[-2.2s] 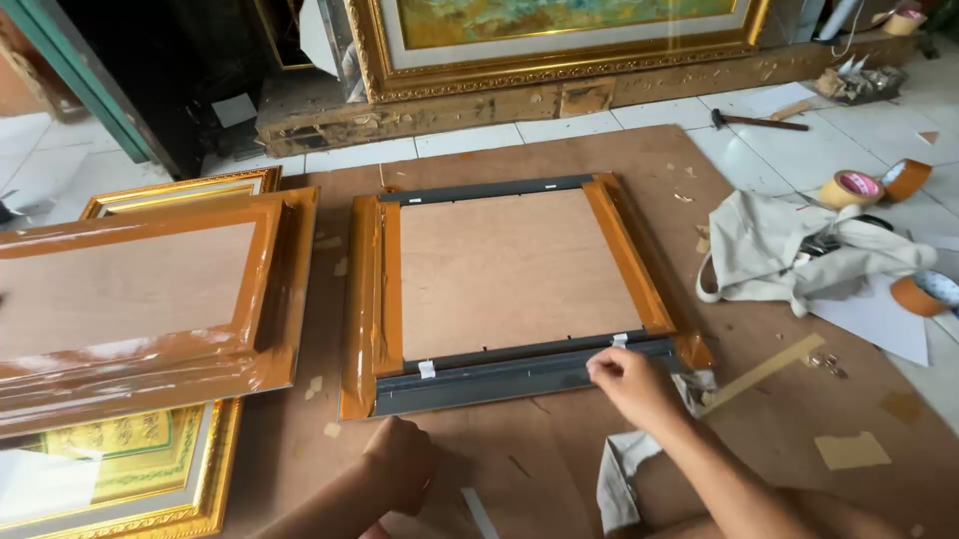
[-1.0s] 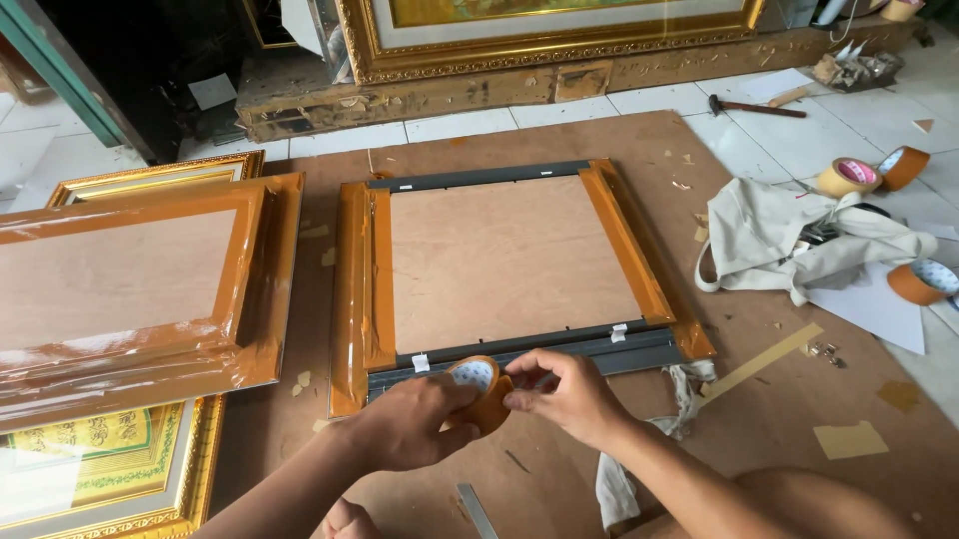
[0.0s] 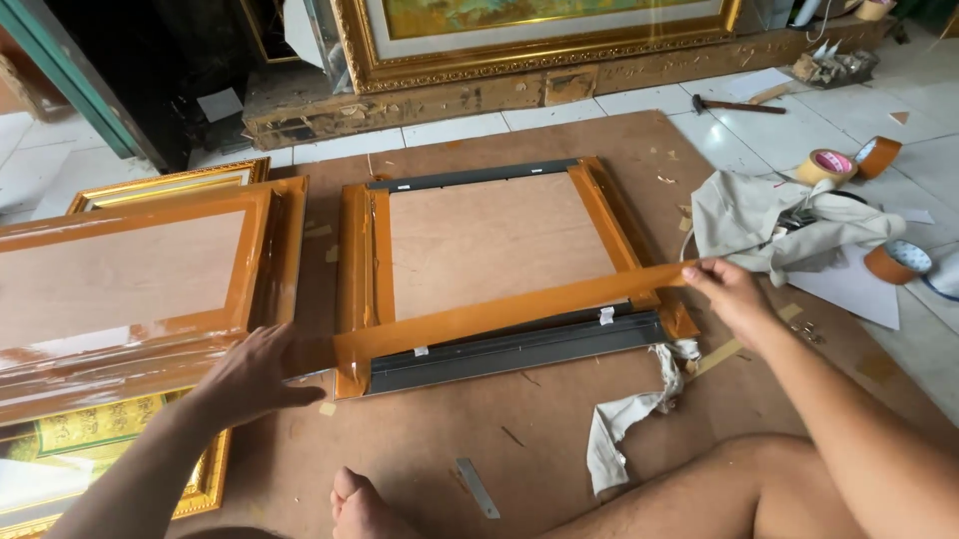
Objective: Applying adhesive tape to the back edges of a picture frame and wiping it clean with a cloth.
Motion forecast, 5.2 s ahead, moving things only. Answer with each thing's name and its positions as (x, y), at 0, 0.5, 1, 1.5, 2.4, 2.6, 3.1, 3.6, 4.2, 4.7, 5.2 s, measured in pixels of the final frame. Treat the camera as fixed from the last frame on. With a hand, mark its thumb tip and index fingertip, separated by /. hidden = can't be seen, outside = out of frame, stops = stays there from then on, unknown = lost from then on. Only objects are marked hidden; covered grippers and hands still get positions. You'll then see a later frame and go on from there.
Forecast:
brown packing tape roll: (304, 356) (330, 364) (352, 373) (335, 369) (315, 384) (318, 385) (318, 385) (314, 385) (306, 376) (335, 371) (339, 376)
left hand: (313, 398)/(293, 353) (347, 391)/(332, 379) (354, 404)/(335, 382) (350, 389)/(343, 343) (329, 412)/(334, 367) (334, 412)/(336, 365) (334, 415)/(338, 363) (330, 413)/(333, 366) (317, 399)/(328, 354) (357, 391)/(344, 350) (360, 398)/(348, 361)
right hand: (684, 271)/(686, 272) (683, 311)/(689, 302) (707, 300)/(707, 287) (683, 293)/(682, 282) (679, 338)/(664, 300) (679, 342)/(661, 304) (675, 332)/(666, 317) (681, 326)/(667, 310) (688, 299)/(681, 274) (680, 314)/(679, 290) (669, 310)/(673, 285)

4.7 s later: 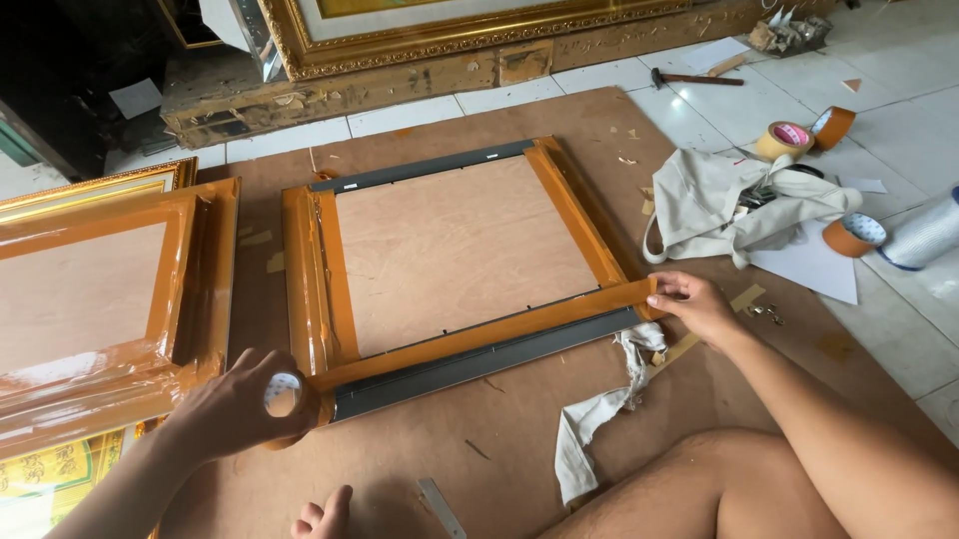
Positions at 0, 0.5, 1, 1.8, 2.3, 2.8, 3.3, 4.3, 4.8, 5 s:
brown packing tape roll: (286, 401) (292, 406) (293, 402) (296, 398) (295, 398) (305, 397) (320, 415) (324, 407) stops
left hand: (313, 421)/(296, 376) (318, 428)/(302, 387) (316, 422)/(300, 375) (318, 424)/(298, 364) (315, 425)/(299, 366) (325, 428)/(312, 368) (321, 452)/(313, 391) (345, 430)/(299, 354) (337, 428)/(302, 376) (341, 430)/(303, 372)
right hand: (653, 305)/(650, 279) (642, 301)/(644, 274) (636, 295)/(638, 269) (636, 300)/(628, 280) (638, 306)/(634, 266) (628, 305)/(635, 265) (644, 295)/(647, 264) (654, 294)/(664, 260) (554, 346)/(529, 308) (517, 343)/(500, 292)

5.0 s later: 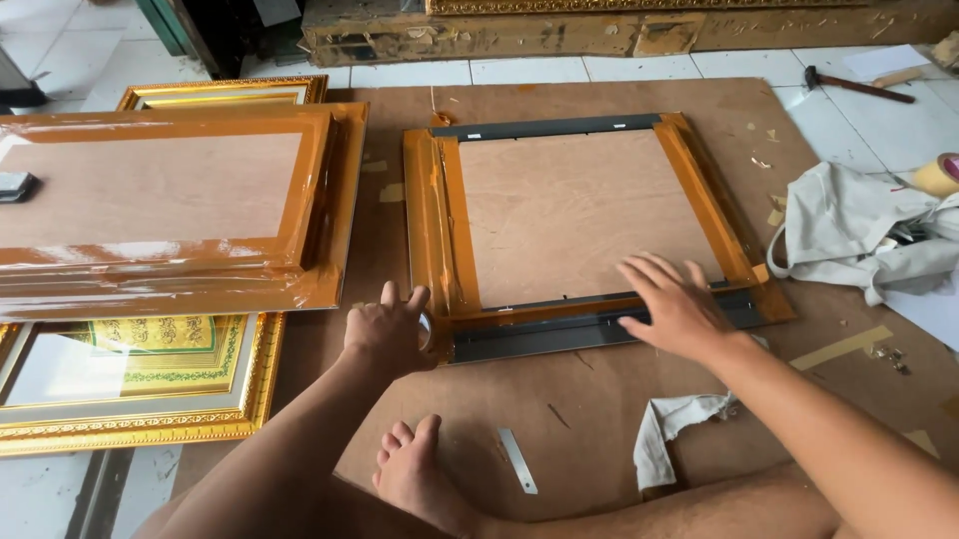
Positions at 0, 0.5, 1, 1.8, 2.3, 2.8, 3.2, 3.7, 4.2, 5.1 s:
metal cutter blade: (517, 461) (517, 461) (517, 461) (517, 461) (517, 461) (517, 461) (517, 461) (512, 455) (518, 409) (474, 364)
right hand: (623, 318)/(616, 264) (504, 323)/(464, 279) (456, 330)/(460, 291) (664, 303)/(665, 275) (637, 318)/(636, 291) (557, 417)/(562, 398) (512, 466)/(531, 434) (510, 491)/(532, 452) (549, 438)/(548, 424) (475, 394)/(481, 390)

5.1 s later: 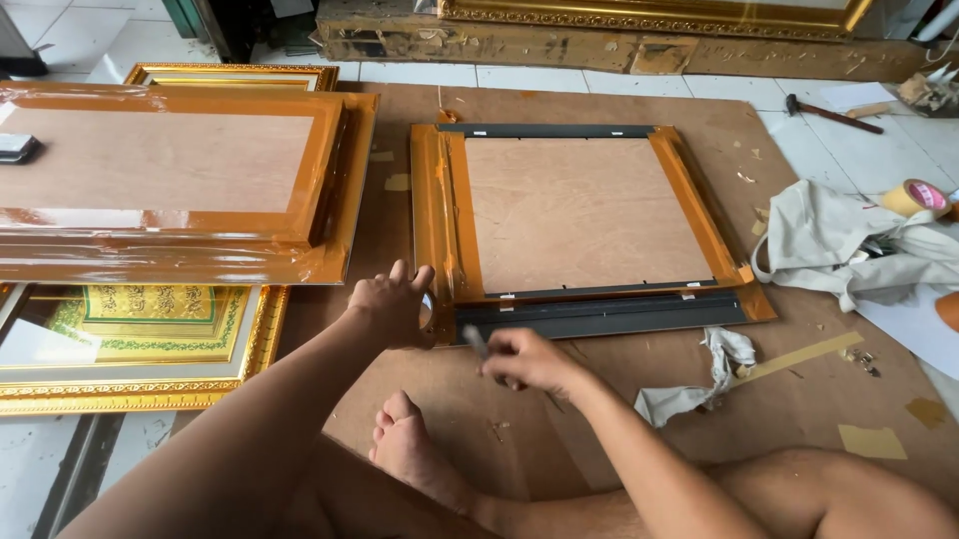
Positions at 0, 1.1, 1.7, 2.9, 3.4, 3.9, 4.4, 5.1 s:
brown packing tape roll: (430, 313) (431, 310) (432, 315) (404, 339) stops
metal cutter blade: (479, 344) (465, 334) (450, 321) (483, 397) stops
left hand: (439, 347)/(415, 281) (429, 340)/(414, 285) (433, 347)/(410, 291) (428, 316)/(439, 297) (452, 305)/(448, 297) (450, 295)/(453, 288) (436, 287)/(438, 279) (439, 295)/(438, 294)
right hand: (482, 370)/(487, 367) (465, 342)/(470, 346) (453, 328)/(460, 331) (602, 341)/(605, 345) (624, 331)/(623, 324) (748, 291)/(763, 294) (776, 283)/(775, 301) (796, 277)/(790, 278)

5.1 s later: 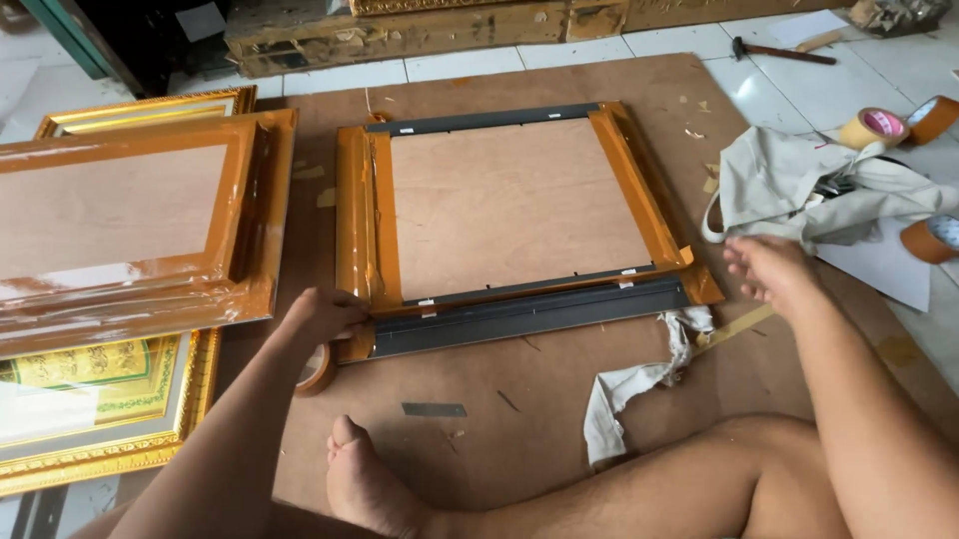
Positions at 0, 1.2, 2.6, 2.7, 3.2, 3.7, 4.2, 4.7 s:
white cloth rag: (637, 380) (637, 380) (637, 380) (637, 380) (637, 380) (637, 380) (640, 378) (625, 354)
left hand: (364, 317)/(366, 314) (377, 314)/(365, 314) (371, 340)/(378, 313) (380, 329)/(380, 311) (385, 316)/(379, 313) (386, 307)/(369, 287) (388, 313)/(372, 295) (389, 313)/(371, 295)
right hand: (734, 244)/(729, 244) (686, 256)/(681, 255) (688, 295)/(687, 266) (684, 292)/(683, 267) (673, 272)/(678, 259) (690, 259)/(708, 254) (649, 345)/(652, 332) (621, 297)/(626, 276)

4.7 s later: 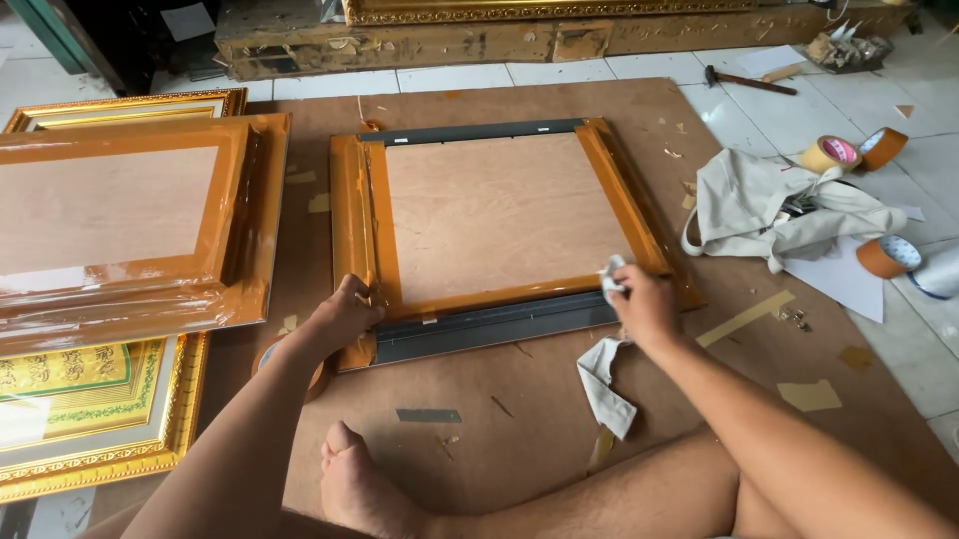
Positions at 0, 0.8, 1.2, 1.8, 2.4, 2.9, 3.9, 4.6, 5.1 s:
white cloth rag: (608, 352) (563, 322) (629, 336) (446, 330) (615, 331) (441, 330) (621, 319) (535, 420) (535, 420)
left hand: (382, 313)/(364, 295) (381, 311)/(363, 295) (383, 313)/(370, 297) (375, 311)/(367, 299) (374, 314)/(371, 301) (367, 313)/(375, 303) (395, 304)/(372, 292) (353, 334)/(358, 314) (292, 394)/(288, 369)
right hand: (605, 297)/(610, 278) (555, 303)/(548, 305) (648, 311)/(644, 266) (402, 348)/(375, 304) (639, 302)/(628, 256) (411, 350)/(380, 307) (639, 301)/(656, 259) (665, 269)/(688, 271) (575, 280)/(579, 248)

